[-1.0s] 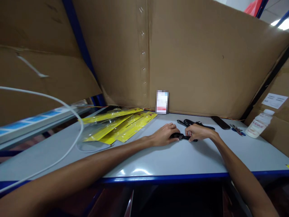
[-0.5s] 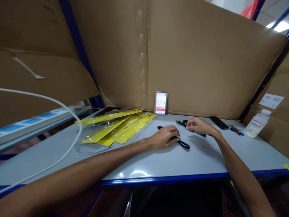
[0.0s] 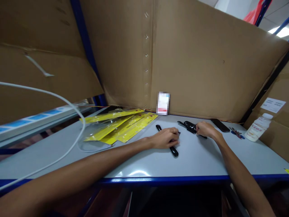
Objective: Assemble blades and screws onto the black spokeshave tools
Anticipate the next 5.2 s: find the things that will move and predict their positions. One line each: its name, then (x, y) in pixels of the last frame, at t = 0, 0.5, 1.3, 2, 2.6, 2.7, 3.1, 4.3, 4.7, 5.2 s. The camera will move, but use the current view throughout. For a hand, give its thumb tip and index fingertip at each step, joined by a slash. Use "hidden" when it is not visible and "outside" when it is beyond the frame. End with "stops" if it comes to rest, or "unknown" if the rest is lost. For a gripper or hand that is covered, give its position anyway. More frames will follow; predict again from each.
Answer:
black spokeshave: (168, 140) (164, 135) (162, 136) (162, 137) stops
black spokeshave: (191, 129) (186, 132) (180, 141) (182, 142) (177, 141) stops
left hand: (178, 142)/(173, 144) (171, 131)/(174, 131) (177, 137)/(176, 138) (181, 138)/(176, 141) (176, 139)/(176, 139) (175, 138)/(174, 139) (176, 139)/(178, 139) (176, 136)/(178, 135) (175, 140)/(176, 138) (175, 136)/(175, 138)
right hand: (199, 133)/(197, 132) (194, 138)/(189, 135) (179, 151)/(184, 147) (182, 149)/(193, 154) (175, 147)/(183, 154) stops

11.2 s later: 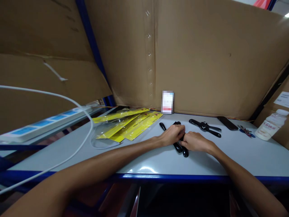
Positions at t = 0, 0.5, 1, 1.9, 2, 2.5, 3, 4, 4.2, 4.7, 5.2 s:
black spokeshave: (171, 137) (171, 137) (171, 137) (171, 137) (171, 136) (172, 136) (181, 132) (195, 130) (195, 130) (195, 125) (195, 125)
black spokeshave: (182, 138) (188, 133) (189, 132) (192, 128) (192, 128) (192, 128) (192, 128) (199, 127) (200, 128) (204, 125) (204, 125)
black spokeshave: (204, 127) (204, 127) (204, 127) (204, 127) (204, 127) (204, 127) (206, 127) (206, 118) (205, 120) (191, 138) (185, 137)
small black cap plate: hidden hidden hidden (175, 124) (176, 124) (175, 125) (179, 123) (185, 120) stops
left hand: (180, 133)/(183, 135) (177, 134)/(182, 133) (178, 133)/(187, 129) (179, 129)/(173, 129) (176, 128)/(170, 129) (173, 142)/(173, 134) (180, 137)/(180, 130) (198, 137)/(193, 123) (194, 136)/(193, 125) (185, 137)/(180, 136) (183, 135)/(176, 139)
right hand: (182, 142)/(186, 147) (193, 138)/(194, 139) (193, 136)/(196, 137) (201, 127)/(201, 129) (207, 125)/(206, 125) (213, 128)/(211, 127) (209, 134)/(209, 133) (208, 126)/(209, 126) (208, 127)/(208, 128) (193, 143)/(194, 144) (187, 142)/(190, 142)

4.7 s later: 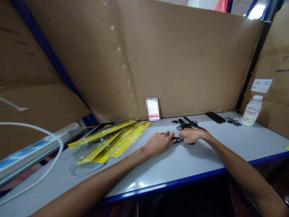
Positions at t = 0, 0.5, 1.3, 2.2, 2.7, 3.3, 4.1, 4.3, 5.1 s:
right hand: (184, 143)/(185, 144) (178, 144)/(181, 144) (179, 143)/(182, 142) stops

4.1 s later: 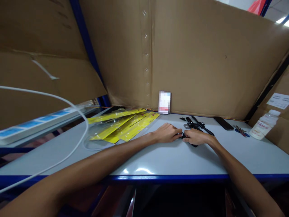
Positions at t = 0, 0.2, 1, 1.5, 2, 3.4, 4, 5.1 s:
black spokeshave: hidden hidden hidden hidden hidden hidden (202, 125) (204, 111)
left hand: (181, 135)/(177, 135) (180, 136)/(176, 137) (181, 135)/(175, 137) (180, 133)/(176, 135) (181, 135)/(176, 136) (180, 133)/(176, 135) (180, 134)/(177, 134) (181, 137)/(178, 126)
right hand: (185, 140)/(187, 141) (185, 140)/(187, 140) (184, 140)/(187, 140) (184, 140)/(188, 141) (184, 140)/(187, 141) (186, 139)/(187, 139) (204, 125)/(204, 120) (206, 117)/(211, 118)

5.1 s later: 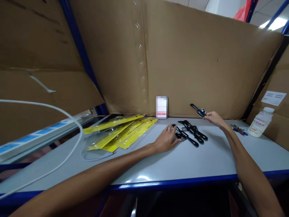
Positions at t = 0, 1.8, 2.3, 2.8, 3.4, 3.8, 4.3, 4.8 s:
black spokeshave: (185, 135) (198, 131) stops
black spokeshave: (201, 113) (195, 115) (195, 116) (180, 136) (177, 136) stops
left hand: (180, 140)/(177, 129) (191, 124)/(186, 119) (192, 126)/(190, 125) (179, 133)/(176, 133) (174, 130)/(173, 133) (177, 134)/(173, 137) stops
right hand: (203, 118)/(208, 119) (198, 121)/(203, 123) (199, 121)/(203, 123) (182, 139)/(187, 140) (176, 140)/(183, 143) stops

